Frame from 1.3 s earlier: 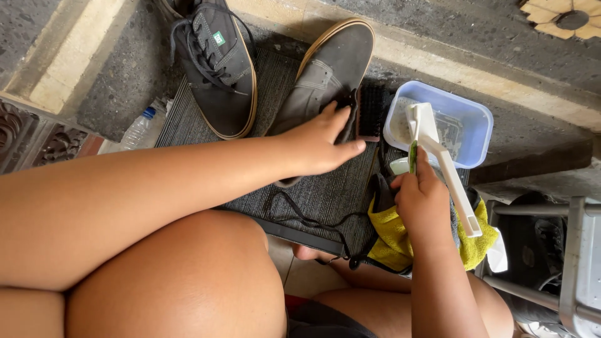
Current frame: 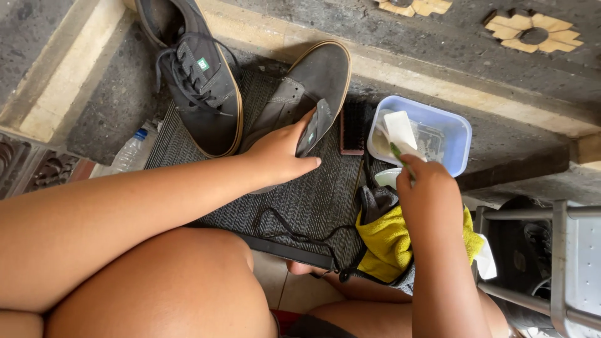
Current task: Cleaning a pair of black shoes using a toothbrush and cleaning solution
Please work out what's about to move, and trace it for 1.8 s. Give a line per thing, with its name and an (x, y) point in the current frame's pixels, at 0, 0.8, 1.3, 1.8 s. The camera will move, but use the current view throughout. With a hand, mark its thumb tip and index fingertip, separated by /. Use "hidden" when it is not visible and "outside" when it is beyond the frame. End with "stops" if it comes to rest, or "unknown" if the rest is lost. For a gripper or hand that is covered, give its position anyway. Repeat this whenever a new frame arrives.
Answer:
black shoe without laces: (300, 103) (311, 129) (302, 145) (298, 141)
green and white toothbrush: (396, 152) (404, 164) (410, 162) (344, 125)
left hand: (319, 161)/(310, 113) (314, 154)/(303, 151) (300, 122)/(298, 103) (310, 145)/(270, 101)
right hand: (407, 171)/(401, 160) (419, 181)/(415, 171) (427, 185)/(420, 170) (358, 161)/(359, 139)

